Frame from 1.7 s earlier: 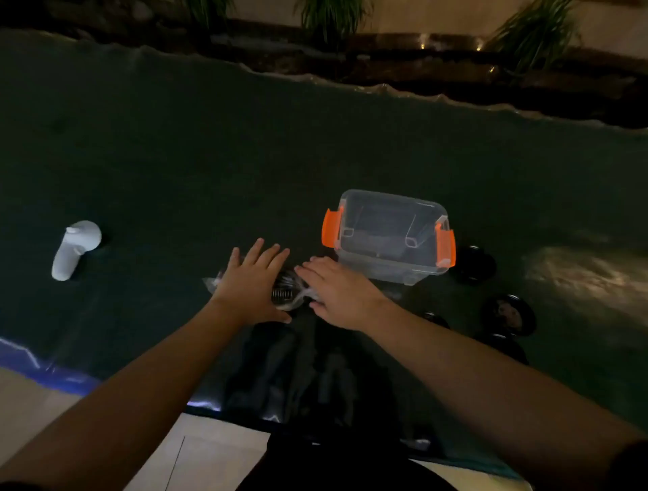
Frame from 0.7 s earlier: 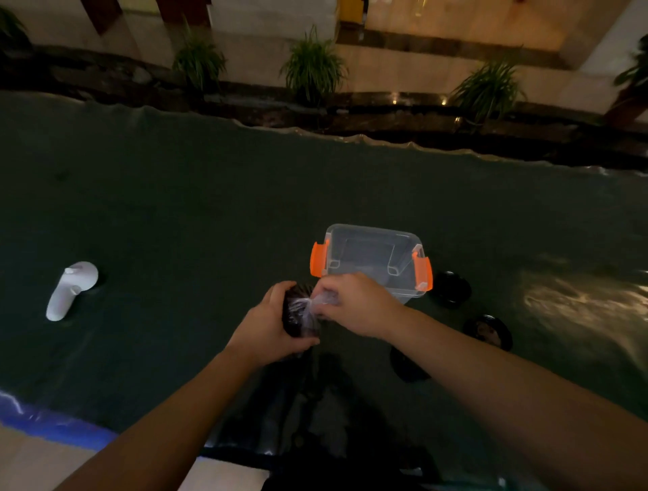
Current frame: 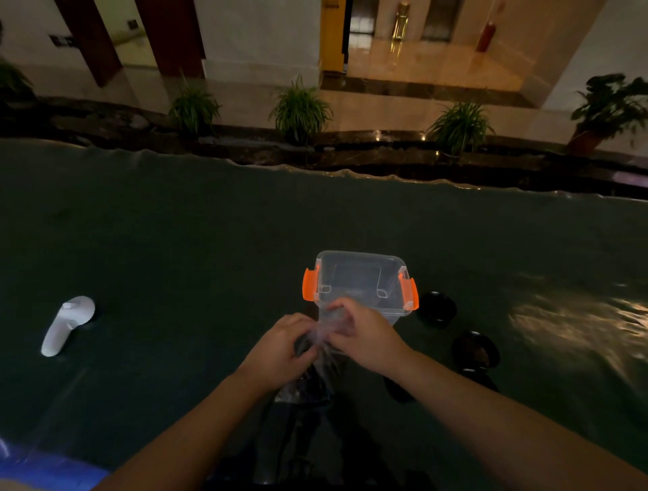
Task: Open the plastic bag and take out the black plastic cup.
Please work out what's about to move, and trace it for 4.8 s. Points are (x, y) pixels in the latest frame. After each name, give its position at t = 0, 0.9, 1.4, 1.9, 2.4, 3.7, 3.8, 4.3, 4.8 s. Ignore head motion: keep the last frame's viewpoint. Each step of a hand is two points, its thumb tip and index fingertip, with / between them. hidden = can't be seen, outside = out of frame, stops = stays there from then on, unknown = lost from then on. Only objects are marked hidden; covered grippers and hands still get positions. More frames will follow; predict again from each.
clear plastic bag: (312, 362) (315, 355) (317, 350) (317, 356) (300, 360) (318, 360) (319, 360) (319, 396) (317, 408)
stack of black plastic cups: (312, 359) (323, 352) (330, 349) (327, 353) (301, 363) (324, 357) (327, 357) (316, 386) (314, 400)
shorter stack of black plastic cups: (306, 387) (309, 384) (312, 379) (312, 381) hidden (300, 369) (303, 364) (291, 372) (288, 377)
left hand: (318, 348)/(320, 337) (299, 345)/(292, 341) (297, 323)/(297, 309) (303, 330)/(303, 320) (308, 379)/(298, 304) (327, 405)/(308, 344) (326, 402)/(310, 345) (293, 400)/(302, 340) (285, 395)/(292, 342)
right hand: (320, 335)/(324, 313) (346, 323)/(337, 321) (355, 314)/(353, 319) (352, 325)/(349, 323) (293, 352)/(288, 344) (341, 386)/(312, 334) (337, 387)/(310, 336) (333, 395)/(305, 350) (325, 401)/(302, 370)

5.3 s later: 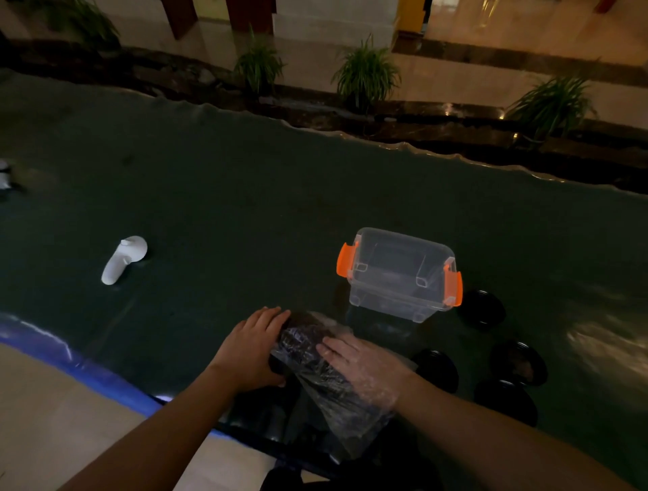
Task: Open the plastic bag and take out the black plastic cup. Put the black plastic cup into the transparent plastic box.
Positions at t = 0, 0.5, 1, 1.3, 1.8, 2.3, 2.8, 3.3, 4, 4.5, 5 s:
clear plastic bag: (336, 378) (341, 376) (346, 375) (345, 376) (339, 367) (348, 370) (342, 361) (345, 360) (348, 371) (344, 368) (331, 359)
stack of black plastic cups: (324, 368) (328, 369) (333, 372) (345, 385) (399, 409) (407, 268) (377, 277) stops
shorter stack of black plastic cups: (295, 341) (304, 336) (312, 335) (313, 334) (308, 330) (305, 327) (299, 330) (301, 326) (301, 330) stops
left hand: (289, 383)/(287, 308) (307, 342)/(304, 313) (314, 346)/(307, 319) (312, 339)/(314, 318) (305, 326)/(306, 306) (310, 352)/(299, 323) (305, 353)/(292, 326) (309, 349)/(297, 322) (310, 348)/(296, 313) (308, 352)/(295, 307) (305, 355)/(293, 307)
right hand: (345, 366)/(323, 341) (337, 380)/(320, 343) (341, 399)/(316, 341) (346, 382)/(327, 349) (423, 431)/(376, 361) (425, 277)/(386, 241) (401, 276)/(359, 264) (401, 288)/(369, 257) (406, 302)/(401, 290) (399, 416)/(372, 380) (330, 386)/(331, 379)

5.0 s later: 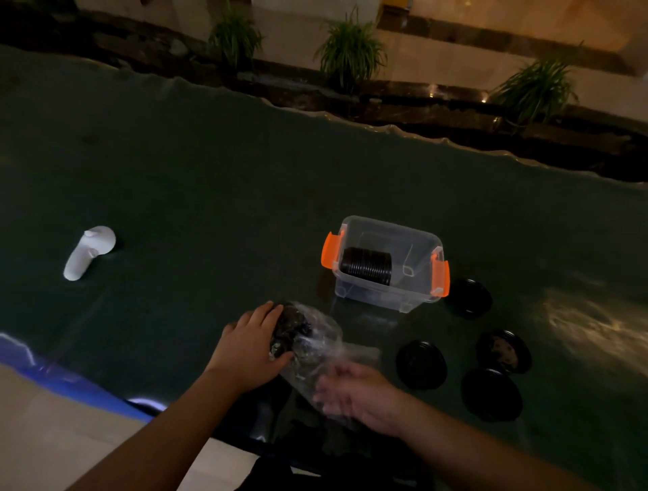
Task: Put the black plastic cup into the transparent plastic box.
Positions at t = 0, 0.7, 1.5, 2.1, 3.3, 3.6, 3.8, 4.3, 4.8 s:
clear plastic bag: (319, 356) (318, 357) (321, 356) (320, 345) (316, 347) (305, 348) (299, 357) (314, 326) (309, 344)
shorter stack of black plastic cups: (288, 329) (285, 339) (285, 348) (287, 340) (286, 336) (306, 346) (331, 362) (394, 297) (414, 257)
left hand: (292, 353)/(278, 302) (291, 361)/(280, 309) (284, 378)/(281, 323) (274, 372)/(270, 319) (251, 315)/(247, 319) (241, 306)/(236, 311) (236, 302)/(230, 308) (231, 292)/(221, 295) (235, 326)/(212, 319)
right hand: (318, 385)/(320, 377) (295, 371)/(290, 332) (288, 367)/(285, 311) (291, 348)/(284, 313) (286, 343)/(273, 315) (299, 345)/(288, 332) (321, 370)/(303, 344) (408, 308)/(385, 270) (421, 262)/(394, 252)

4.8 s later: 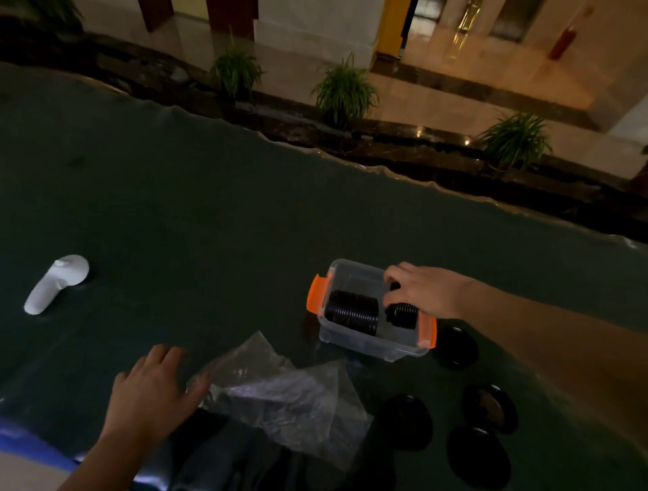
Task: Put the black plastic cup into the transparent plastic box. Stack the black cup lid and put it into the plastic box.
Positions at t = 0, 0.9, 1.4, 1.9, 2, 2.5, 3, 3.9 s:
shorter stack of black plastic cups: (403, 308) (382, 323) (380, 319) (382, 322) (384, 322) (390, 321) stops
black cup lid: (479, 458) (479, 458) (479, 458) (479, 458) (479, 458) (479, 458) (479, 458) (492, 459)
left hand: (209, 379)/(184, 368) (230, 364)/(216, 351) (230, 356)/(219, 348) (252, 340)/(243, 332) (254, 339)/(247, 331) (276, 346)/(269, 333) (419, 393)/(409, 358) (432, 454)/(427, 392)
right hand: (410, 313)/(383, 301) (390, 326)/(375, 292) (390, 309)/(382, 293) (393, 316)/(390, 310) (393, 316)/(390, 310) (420, 312)/(410, 295) (515, 369)/(524, 343) (473, 478)/(494, 430)

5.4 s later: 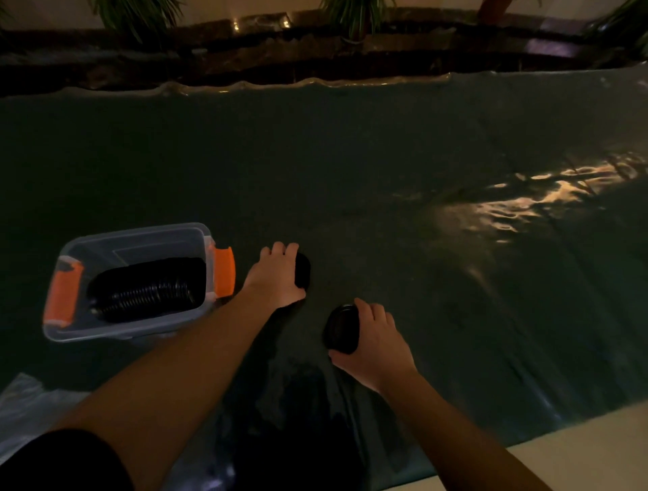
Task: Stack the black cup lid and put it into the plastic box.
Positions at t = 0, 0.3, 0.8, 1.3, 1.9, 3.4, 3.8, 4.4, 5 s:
black cup lid: (296, 274) (292, 310) hidden hidden (279, 327) (171, 271) (172, 276) (172, 282) hidden
black cup lid: (347, 331) (338, 321) (277, 333) (275, 334) (288, 321) (192, 264) (192, 271) (191, 280) hidden
black cup lid: (347, 327) (338, 318) (278, 327) (276, 329) (292, 317) (200, 262) (200, 269) (199, 278) hidden
black cup lid: (295, 270) (292, 306) hidden hidden (284, 323) (187, 267) (187, 273) (187, 280) hidden
left hand: (302, 296)/(295, 245) (300, 335)/(290, 280) (268, 398)/(238, 321) (244, 372)/(232, 317) (277, 355)/(279, 322) (185, 298)/(186, 259) (182, 307)/(185, 262) (168, 307)/(173, 266) outside
right hand: (328, 352)/(356, 298) (318, 347)/(343, 287) (266, 363)/(283, 297) (263, 366)/(275, 311) (280, 346)/(288, 323) (169, 275)/(192, 249) unknown

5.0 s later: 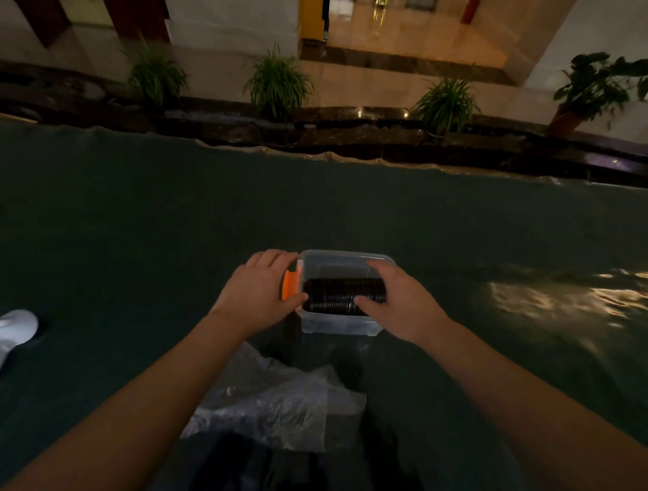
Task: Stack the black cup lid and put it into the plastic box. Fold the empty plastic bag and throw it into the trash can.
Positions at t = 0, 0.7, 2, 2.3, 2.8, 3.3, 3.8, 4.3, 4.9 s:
clear plastic bag: (275, 403) (261, 417) (271, 448) (284, 451) (283, 454) (244, 349) (75, 325) outside outside
left hand: (304, 295)/(295, 253) (255, 437)/(258, 368) (255, 476)/(238, 389) (267, 414)/(261, 369) (284, 382)/(280, 387) (196, 280)/(197, 291) (19, 275)/(28, 258) outside (89, 293)/(151, 254)
right hand: (358, 299)/(367, 265) (243, 420)/(274, 355) (307, 440)/(334, 401) (345, 441)/(375, 409) (360, 437)/(394, 407) (303, 354)/(305, 345) (243, 295)/(240, 290) (213, 257)/(219, 276) (175, 68)/(211, 136)

